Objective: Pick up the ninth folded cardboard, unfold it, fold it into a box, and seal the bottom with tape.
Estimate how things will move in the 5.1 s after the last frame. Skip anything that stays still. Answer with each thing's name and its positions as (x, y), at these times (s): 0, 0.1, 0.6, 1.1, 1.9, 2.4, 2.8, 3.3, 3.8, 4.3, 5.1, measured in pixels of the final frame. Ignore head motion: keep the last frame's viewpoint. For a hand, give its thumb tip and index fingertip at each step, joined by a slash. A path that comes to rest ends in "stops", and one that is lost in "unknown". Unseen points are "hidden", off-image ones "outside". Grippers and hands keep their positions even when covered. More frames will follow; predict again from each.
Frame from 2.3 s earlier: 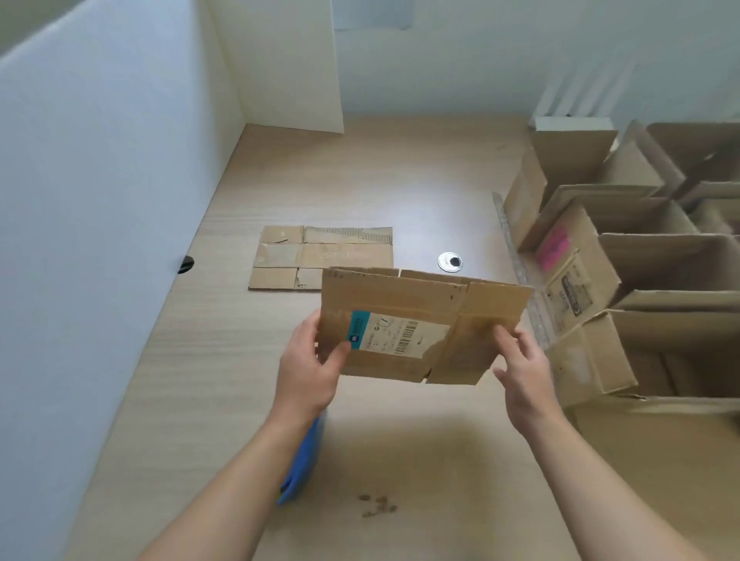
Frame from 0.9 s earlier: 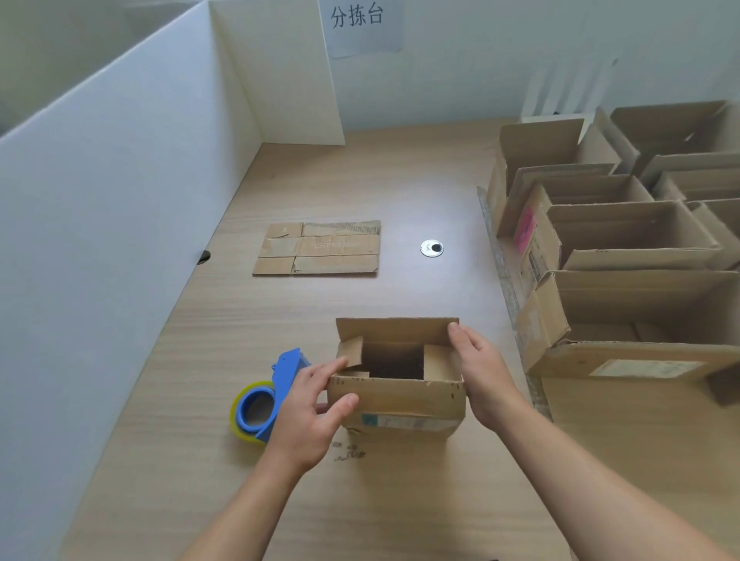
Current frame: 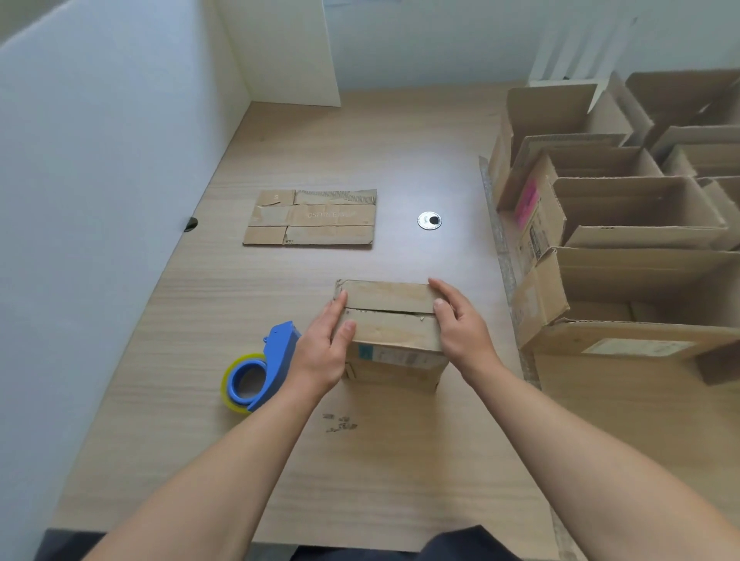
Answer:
small cardboard box with white and teal label: (392, 335) (391, 334) (388, 364) (390, 364) (388, 367) (391, 368) (399, 367) stops
blue tape dispenser with yellowish tape roll: (260, 371) (260, 371) (260, 371) (260, 371) (270, 349) (330, 337) (350, 338) (360, 337) (359, 338) (360, 339) (365, 335)
left hand: (350, 321)/(342, 293) (351, 324)/(343, 293) (352, 356)/(346, 328) (335, 347)/(331, 321) (284, 354)/(267, 316) (321, 365)/(345, 314) (335, 376)/(368, 337) (347, 367)/(374, 328) (348, 364)/(374, 325) (349, 366)/(374, 326) (346, 356)/(378, 321)
right hand: (437, 300)/(427, 281) (436, 301)/(426, 280) (423, 324)/(416, 307) (383, 355)/(383, 338) (378, 347)/(377, 336) (390, 332)/(388, 290) (396, 335)/(384, 333) (466, 327)/(457, 331) (475, 346)/(480, 351) (443, 347)/(452, 339) (421, 345)/(424, 318)

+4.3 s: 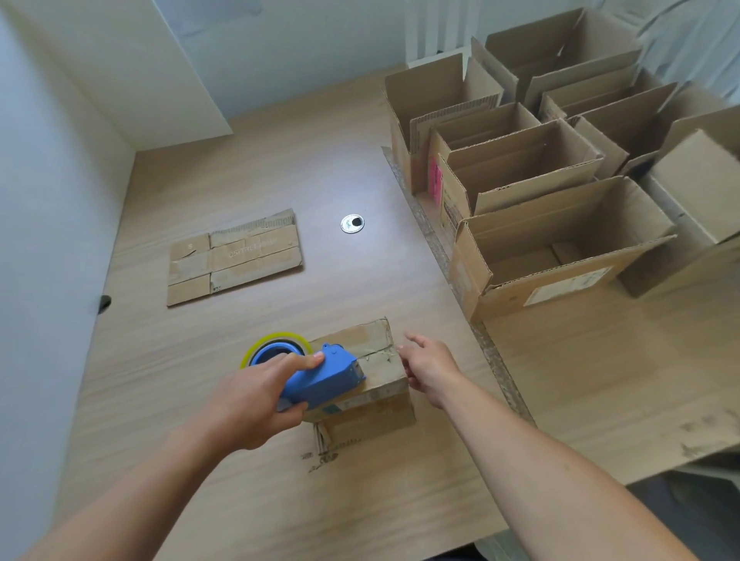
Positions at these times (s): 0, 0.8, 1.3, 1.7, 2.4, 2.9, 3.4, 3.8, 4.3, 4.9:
small cardboard box with white and teal label: (358, 382) (354, 379) (346, 377) (340, 378) (337, 377) (357, 378) (359, 376) (330, 382) stops
blue tape dispenser with yellowish tape roll: (303, 372) (303, 370) (218, 397) (210, 401) (221, 406) (232, 419) (234, 417) (234, 429) (204, 447) (247, 428)
left hand: (304, 401)/(318, 352) (295, 395)/(319, 347) (214, 399)/(251, 359) (209, 402)/(243, 367) (228, 398)/(248, 382) (249, 398)/(257, 390) (255, 391)/(251, 388) (256, 395)/(249, 399) (228, 407)/(217, 423) (274, 392)/(260, 399)
right hand: (397, 346)/(404, 334) (372, 353)/(367, 325) (372, 354)/(369, 322) (370, 354)/(366, 325) (365, 352)/(381, 310) (372, 344)/(398, 329) (376, 334)/(401, 333) (287, 393)/(295, 351) (293, 392)/(294, 351) (301, 386)/(295, 350)

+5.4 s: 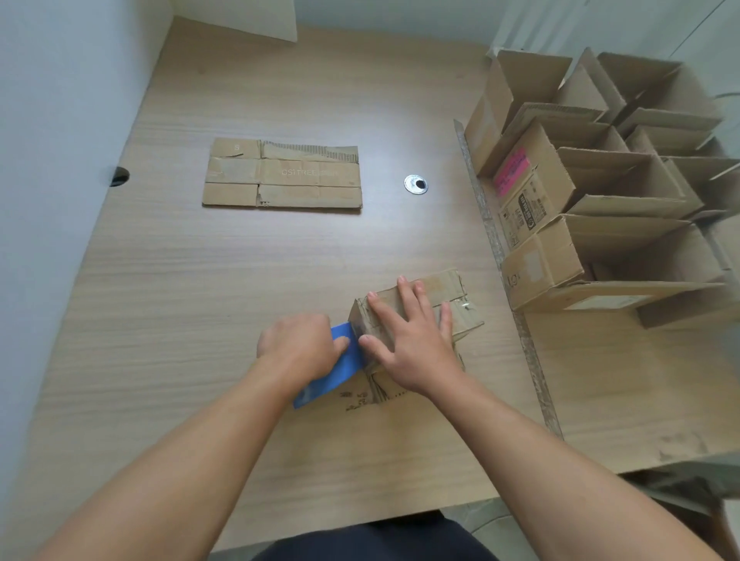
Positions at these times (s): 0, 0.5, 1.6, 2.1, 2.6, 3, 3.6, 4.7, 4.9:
small cardboard box with white and teal label: (414, 327) (417, 312) (388, 300) (388, 300) (388, 300) (388, 300) (388, 300) (388, 300) (390, 283)
blue tape dispenser with yellowish tape roll: (321, 364) (291, 340) (306, 311) (332, 325) (284, 339) (283, 338) (293, 334) (301, 334) (302, 333)
left hand: (344, 335)/(322, 337) (310, 324)/(298, 296) (302, 349)/(327, 301) (318, 345)/(349, 285) (315, 331)/(327, 314) (316, 324)/(319, 322) (330, 323)/(325, 324) (334, 320)/(337, 319) (333, 320)/(338, 318)
right hand: (364, 334)/(370, 292) (374, 334)/(379, 292) (364, 300)/(365, 300) (391, 299)/(399, 311) (433, 336)/(442, 356) (416, 340)/(420, 357) (410, 342)/(415, 355) (411, 338)/(402, 341) (381, 324)/(382, 285)

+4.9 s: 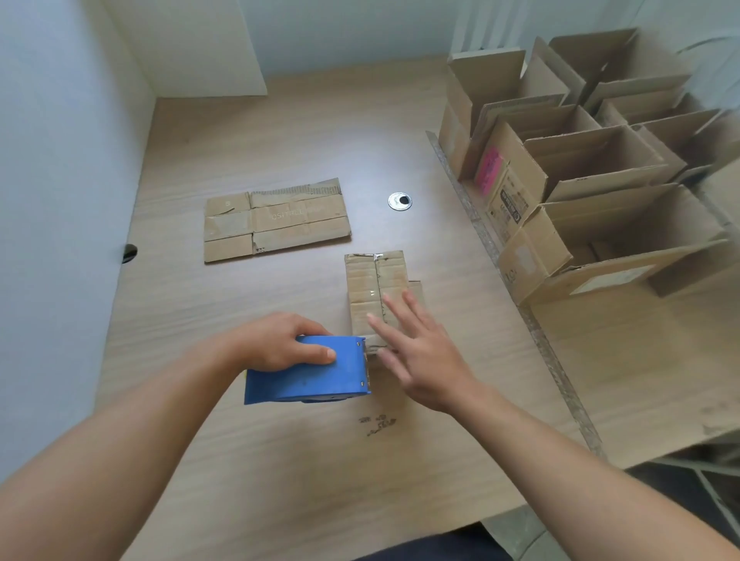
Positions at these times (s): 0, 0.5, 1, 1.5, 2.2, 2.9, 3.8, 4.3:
small cardboard box with white and teal label: (380, 307) (380, 301) (377, 297) (379, 298) (382, 314) (395, 325) (413, 331) (369, 328)
blue tape dispenser with yellowish tape roll: (306, 369) (287, 370) (269, 361) (306, 353) (283, 370) (288, 367) (276, 361) (267, 359)
left hand: (333, 351)/(338, 349) (318, 350)/(328, 333) (296, 342)/(301, 325) (331, 331)/(317, 327) (294, 335)/(282, 345) (300, 334)/(292, 323) (285, 347)/(278, 307) (284, 384)/(290, 338)
right hand: (380, 347)/(375, 309) (375, 348)/(370, 317) (376, 344)/(369, 320) (367, 345)/(366, 324) (370, 350)/(368, 302) (406, 359)/(385, 299) (366, 358)/(368, 315) (368, 353)/(356, 313)

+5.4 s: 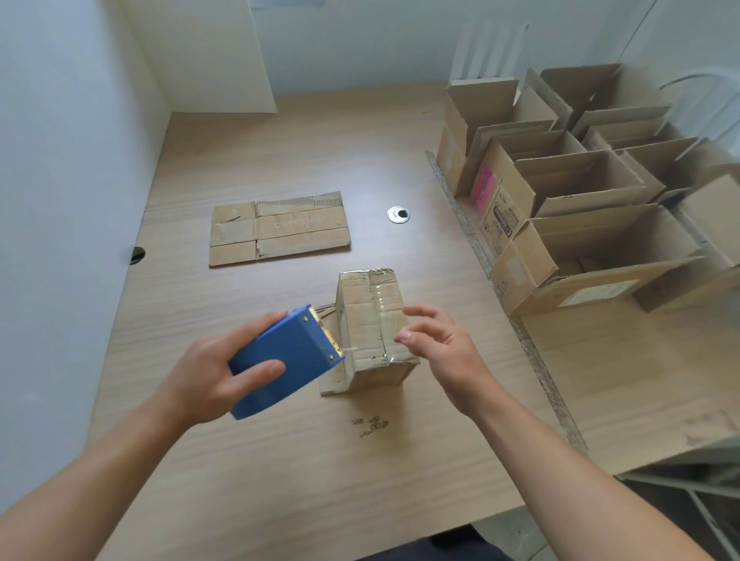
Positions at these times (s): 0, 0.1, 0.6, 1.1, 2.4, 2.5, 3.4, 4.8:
small cardboard box with white and teal label: (372, 330) (372, 330) (372, 330) (372, 330) (372, 330) (372, 330) (364, 317) (373, 353)
blue tape dispenser with yellowish tape roll: (283, 361) (290, 372) (286, 377) (297, 367) (290, 365) (288, 366) (267, 375) (257, 374)
left hand: (276, 371)/(285, 314) (289, 381)/(304, 329) (303, 365)/(319, 339) (323, 356)/(328, 350) (319, 355)/(324, 344) (316, 356)/(321, 346) (287, 364)/(304, 350) (336, 371)/(314, 338)
right hand: (400, 332)/(398, 340) (403, 333)/(400, 340) (447, 330)/(447, 340) (439, 353)/(441, 368) (403, 366)/(396, 359) (397, 375)/(396, 362) (367, 362)/(354, 321) (398, 320)/(406, 287)

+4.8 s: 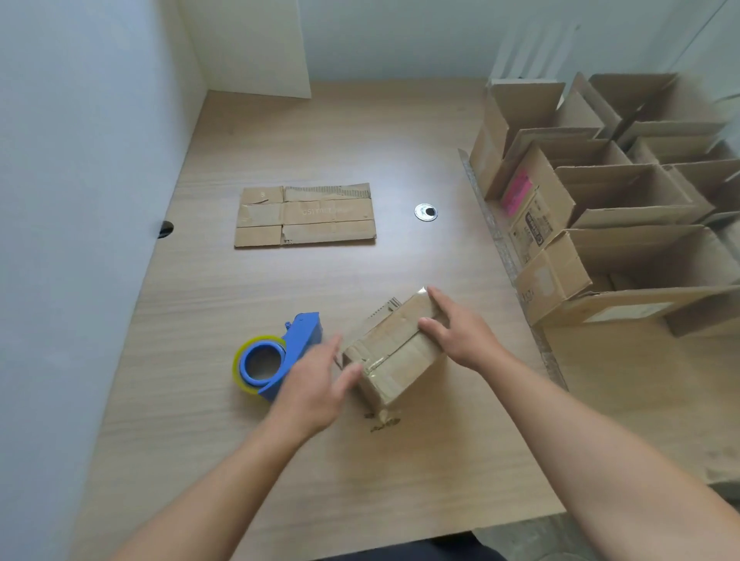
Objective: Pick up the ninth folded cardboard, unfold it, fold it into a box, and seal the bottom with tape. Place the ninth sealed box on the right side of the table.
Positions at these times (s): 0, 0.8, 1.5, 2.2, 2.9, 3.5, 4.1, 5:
small cardboard box with white and teal label: (393, 349) (402, 349) (408, 340) (417, 328) (425, 314) (481, 312) (604, 382) (679, 382)
left hand: (355, 363)/(335, 329) (358, 389)/(339, 339) (360, 338)/(356, 324) (379, 341)/(384, 308) (379, 307)/(378, 295) (413, 336)/(427, 293) (551, 395)/(546, 340) (730, 406)/(660, 360)
right hand: (421, 319)/(430, 287) (430, 328)/(443, 301) (456, 327)/(456, 314) (478, 327)/(473, 315) (488, 312)/(492, 292) (547, 313)/(547, 301) outside/(727, 351) outside

